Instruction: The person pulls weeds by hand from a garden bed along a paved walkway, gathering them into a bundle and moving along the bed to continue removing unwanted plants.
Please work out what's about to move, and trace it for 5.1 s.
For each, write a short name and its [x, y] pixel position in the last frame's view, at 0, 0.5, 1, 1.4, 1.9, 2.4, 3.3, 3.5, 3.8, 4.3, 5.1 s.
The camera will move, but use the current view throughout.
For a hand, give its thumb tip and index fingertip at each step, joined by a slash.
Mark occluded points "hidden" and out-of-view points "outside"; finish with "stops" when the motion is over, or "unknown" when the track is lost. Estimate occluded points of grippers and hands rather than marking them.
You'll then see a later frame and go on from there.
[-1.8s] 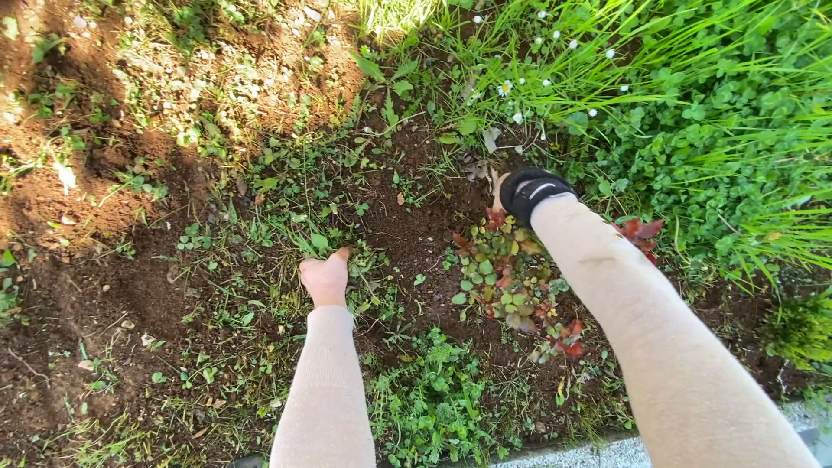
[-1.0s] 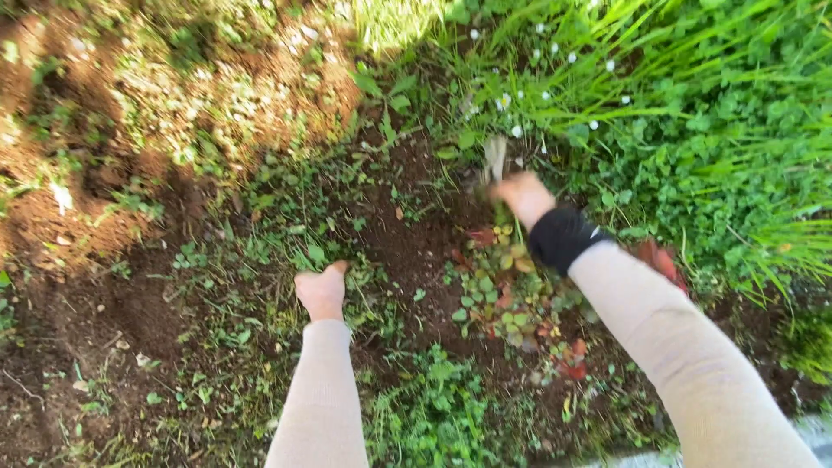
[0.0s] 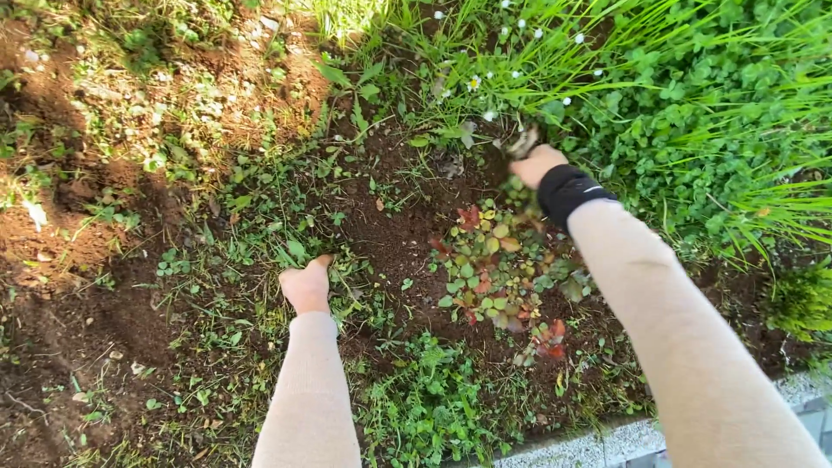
bundle of weeds with soil-covered roots: [523, 146] [521, 174] [521, 154] [525, 160] [537, 125] [423, 124] [393, 183] [392, 179] [355, 214] [382, 150] [392, 141]
pale dry leaf: [524, 142] [516, 171] [508, 140] [513, 139] [525, 107] [428, 83] [370, 219] [375, 220] [359, 234] [367, 215] [365, 213]
right hand: [509, 160]/[520, 178] [522, 201]/[534, 211] [504, 182]/[518, 186] [506, 191]/[504, 189] [534, 140]/[541, 150] [415, 179]/[431, 169] [418, 180]/[422, 177] [416, 193]/[428, 184] [381, 215]/[378, 196] [415, 146]/[415, 121] [414, 150]/[425, 135]

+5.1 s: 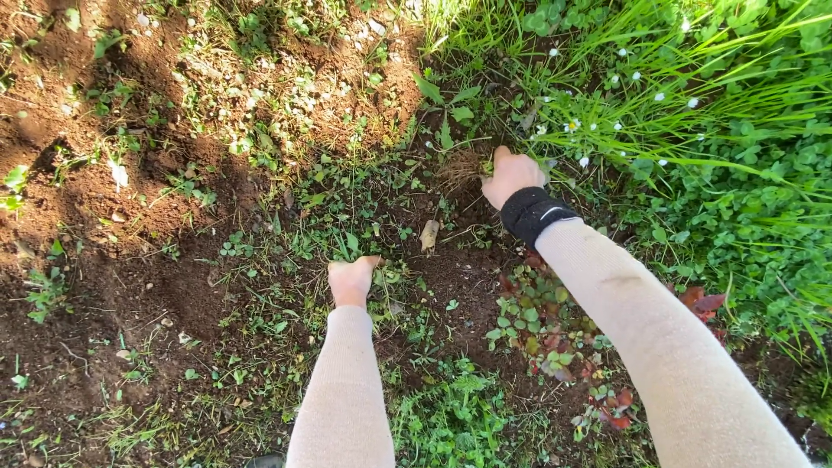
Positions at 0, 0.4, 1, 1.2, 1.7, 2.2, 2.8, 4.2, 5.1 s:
bundle of weeds with soil-covered roots: [468, 170] [466, 193] [427, 205] [427, 159] [423, 142] [430, 136] [436, 239] [370, 199] [467, 181]
pale dry leaf: [429, 234] [427, 233] [415, 210] [411, 201] [408, 180] [407, 175] [408, 230] [343, 231] [349, 246]
left hand: [391, 271]/[368, 273] [389, 264]/[362, 269] [390, 266]/[369, 267] [388, 267]/[369, 268] [388, 267]/[369, 267] [384, 264]/[365, 263] [378, 262]/[360, 262] [366, 252]/[354, 258] [385, 270]/[363, 267]
right hand: [488, 181]/[501, 169] [483, 217]/[491, 210] [422, 167]/[414, 161] [441, 142]/[431, 132] [444, 117]/[449, 104] [454, 104]/[452, 98] [458, 226]/[453, 217] [391, 178]/[353, 153] [496, 188]/[496, 126]

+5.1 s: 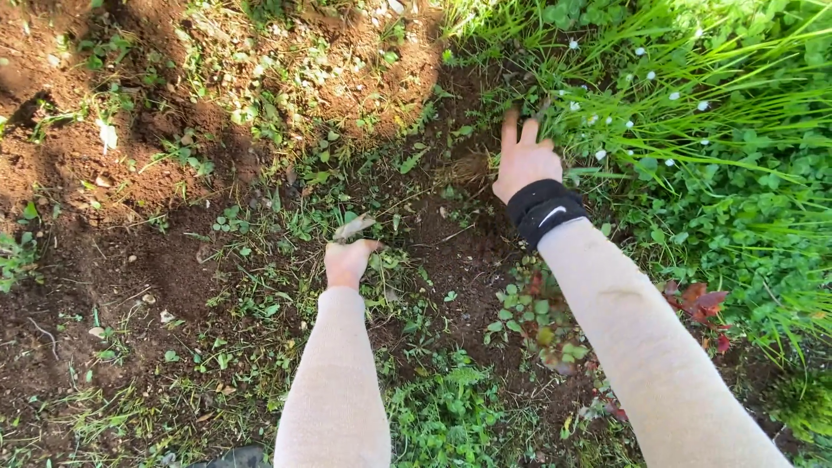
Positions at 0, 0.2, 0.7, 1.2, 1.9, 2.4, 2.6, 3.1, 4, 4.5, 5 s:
bundle of weeds with soil-covered roots: [478, 169] [503, 170] [493, 169] [486, 229] [503, 137] [503, 133] [503, 138] [479, 207] [548, 152] [551, 163] [524, 209]
left hand: [389, 254]/[364, 251] [393, 258]/[366, 253] [389, 253]/[356, 250] [387, 248]/[354, 246] [378, 252]/[348, 250] [386, 251]/[350, 253] [386, 254]/[350, 253] [402, 245]/[365, 242] [396, 264]/[362, 263] [399, 260]/[360, 261] [407, 246]/[364, 246]
right hand: [507, 178]/[513, 115] [540, 153]/[539, 102] [521, 148]/[528, 141] [505, 229]/[507, 226] [522, 93]/[529, 48] [529, 97]/[532, 88] [529, 106]/[534, 98] [493, 225]/[508, 186] [578, 135]/[589, 122] [578, 149]/[583, 142] [536, 226]/[550, 193]

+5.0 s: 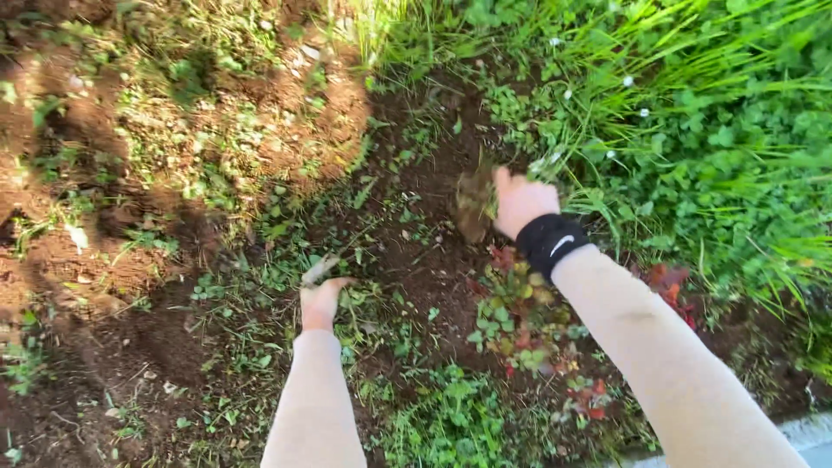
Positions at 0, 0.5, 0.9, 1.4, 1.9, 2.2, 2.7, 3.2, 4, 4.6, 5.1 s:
bundle of weeds with soil-covered roots: [484, 204] [445, 223] [460, 190] [469, 180] [521, 185] [539, 177] [516, 212] [469, 232] [434, 218] [403, 202] [377, 74]
left hand: [370, 268]/[334, 276] [360, 282]/[332, 287] [363, 283]/[336, 286] [365, 283]/[338, 288] [374, 278]/[337, 287] [373, 283]/[338, 289] [376, 270]/[328, 282] [386, 277]/[352, 283] [372, 275]/[341, 283] [364, 279]/[339, 282] [357, 282]/[333, 284]
right hand: [499, 218]/[505, 183] [457, 237]/[448, 218] [489, 189]/[481, 131] [481, 191]/[492, 173] [551, 183]/[553, 146] [571, 148]/[581, 130] [540, 206]/[541, 203] [481, 242]/[460, 235] [439, 231]/[425, 220] [412, 223]/[404, 196] [387, 70]/[358, 50]

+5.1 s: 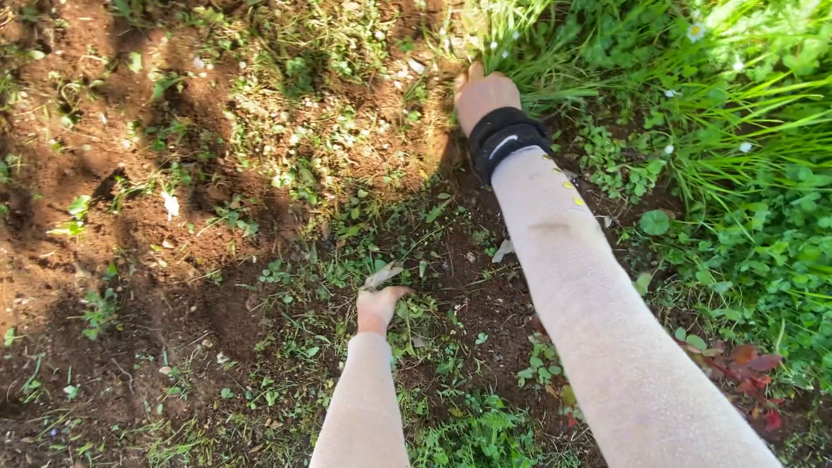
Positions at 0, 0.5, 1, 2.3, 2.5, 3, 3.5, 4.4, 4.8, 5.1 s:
bundle of weeds with soil-covered roots: [474, 97] [477, 110] [481, 191] [491, 90] [495, 106] [429, 275] [373, 370] hidden hidden hidden
pale dry leaf: [382, 276] [383, 275] [380, 277] [383, 278] [384, 277] [370, 250] [295, 413] hidden hidden hidden
left hand: [412, 289]/[385, 286] [411, 293]/[396, 290] [414, 301]/[393, 294] [417, 304]/[398, 296] [412, 303]/[395, 294] [382, 291]/[375, 292] [350, 428]/[338, 422] unknown
right hand: [486, 96]/[461, 73] [485, 126]/[476, 109] [486, 210]/[486, 181] [506, 100]/[509, 71] [510, 121]/[514, 75] [428, 306]/[417, 279] [389, 366]/[407, 342] outside unknown

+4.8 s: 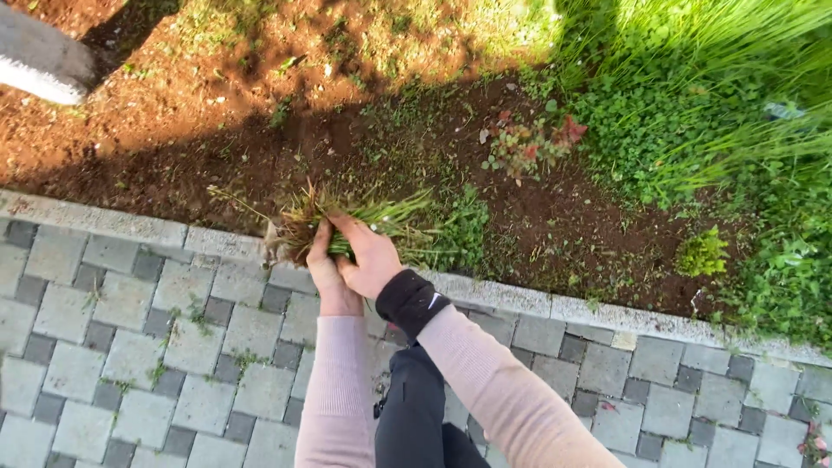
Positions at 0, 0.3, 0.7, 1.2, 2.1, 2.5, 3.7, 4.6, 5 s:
bundle of weeds with soil-covered roots: [338, 227] [305, 265] [237, 326] [257, 292] [334, 214] [345, 212] [332, 220] [326, 229] [296, 228]
pale dry leaf: [272, 242] [234, 285] [170, 346] [186, 308] [294, 212] [310, 205] [299, 213] [288, 225] [251, 228]
small grass tuft with roots: hidden hidden hidden hidden [465, 189] [495, 220] [464, 158] [399, 178] [318, 206]
left hand: [338, 215]/[340, 211] [295, 247]/[301, 236] [224, 305]/[232, 296] [232, 288]/[245, 284] [326, 205]/[327, 205] [339, 205]/[339, 207] [324, 205]/[323, 214] [322, 223]/[325, 223] [294, 216]/[308, 218]
right hand: [339, 258]/[327, 216] [314, 289]/[296, 249] [257, 352]/[237, 322] [367, 272]/[368, 267] [442, 211]/[442, 203] [492, 223]/[495, 232] [458, 170]/[460, 183] [403, 187]/[403, 191] [318, 220]/[323, 210]

